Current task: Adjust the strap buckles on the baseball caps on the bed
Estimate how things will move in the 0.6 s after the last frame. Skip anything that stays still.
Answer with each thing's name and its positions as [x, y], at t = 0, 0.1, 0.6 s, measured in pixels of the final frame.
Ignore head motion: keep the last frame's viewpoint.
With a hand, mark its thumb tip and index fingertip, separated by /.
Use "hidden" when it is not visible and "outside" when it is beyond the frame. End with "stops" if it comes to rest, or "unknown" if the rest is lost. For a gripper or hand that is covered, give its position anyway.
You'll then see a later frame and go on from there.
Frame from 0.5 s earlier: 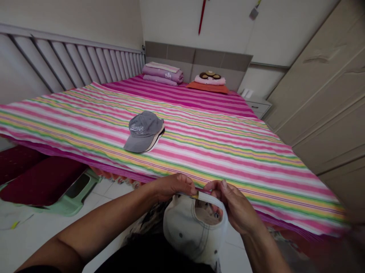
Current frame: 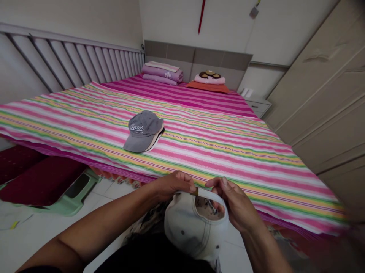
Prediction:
white baseball cap: [195, 226] [195, 224] [194, 216]
left hand: [196, 189]/[192, 191] [196, 187]/[193, 188] [194, 174]/[191, 179]
right hand: [220, 176]/[207, 184] [219, 176]/[208, 183] [220, 194]/[215, 196]

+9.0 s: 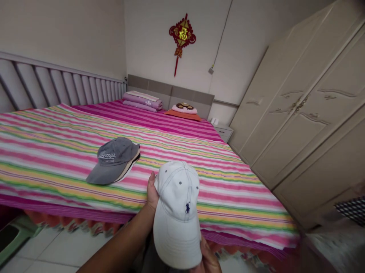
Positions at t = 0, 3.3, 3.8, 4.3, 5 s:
white baseball cap: [177, 209] [224, 176] stops
gray baseball cap with lettering: [114, 159] [114, 159] [113, 151] [138, 149] [174, 216]
left hand: [157, 173]/[177, 171] [91, 183]/[90, 186] [94, 166]/[90, 163] [123, 173]/[124, 161] [129, 203]/[150, 205]

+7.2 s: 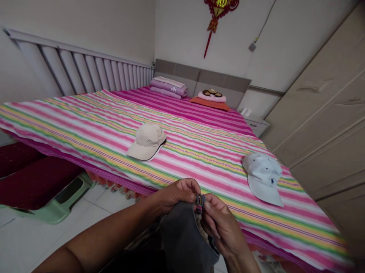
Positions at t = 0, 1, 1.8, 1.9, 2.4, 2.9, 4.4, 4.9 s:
left hand: [195, 198]/[197, 194] [197, 197]/[198, 195] [197, 201]/[194, 194] [196, 197]/[193, 194] [193, 193]/[187, 196] [191, 199]/[185, 196] [197, 204]/[199, 200] [197, 204]/[196, 201]
right hand: [205, 200]/[203, 205] [200, 199]/[201, 207] [197, 202]/[199, 193] [197, 201]/[197, 194] [196, 207]/[196, 201] [195, 199]/[191, 195] [208, 188]/[207, 192] [202, 195]/[206, 202]

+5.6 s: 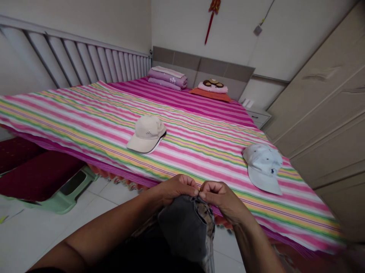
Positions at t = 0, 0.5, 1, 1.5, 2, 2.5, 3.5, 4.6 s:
left hand: [199, 194]/[197, 192] [201, 195]/[198, 196] [201, 192]/[199, 195] [200, 192]/[197, 194] [201, 193]/[198, 193] [200, 199]/[198, 192] [202, 201]/[200, 191] [199, 194]/[196, 192]
right hand: [199, 193]/[206, 198] [202, 197]/[209, 201] [201, 192]/[205, 197] [200, 192]/[205, 196] [200, 202]/[200, 195] [201, 201]/[202, 196] [205, 200]/[206, 194] [200, 199]/[203, 198]

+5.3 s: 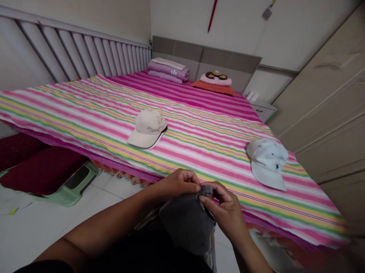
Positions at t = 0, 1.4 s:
left hand: [201, 188]/[198, 187] [198, 177]/[196, 185]
right hand: [201, 195]/[201, 187] [215, 185]/[210, 192]

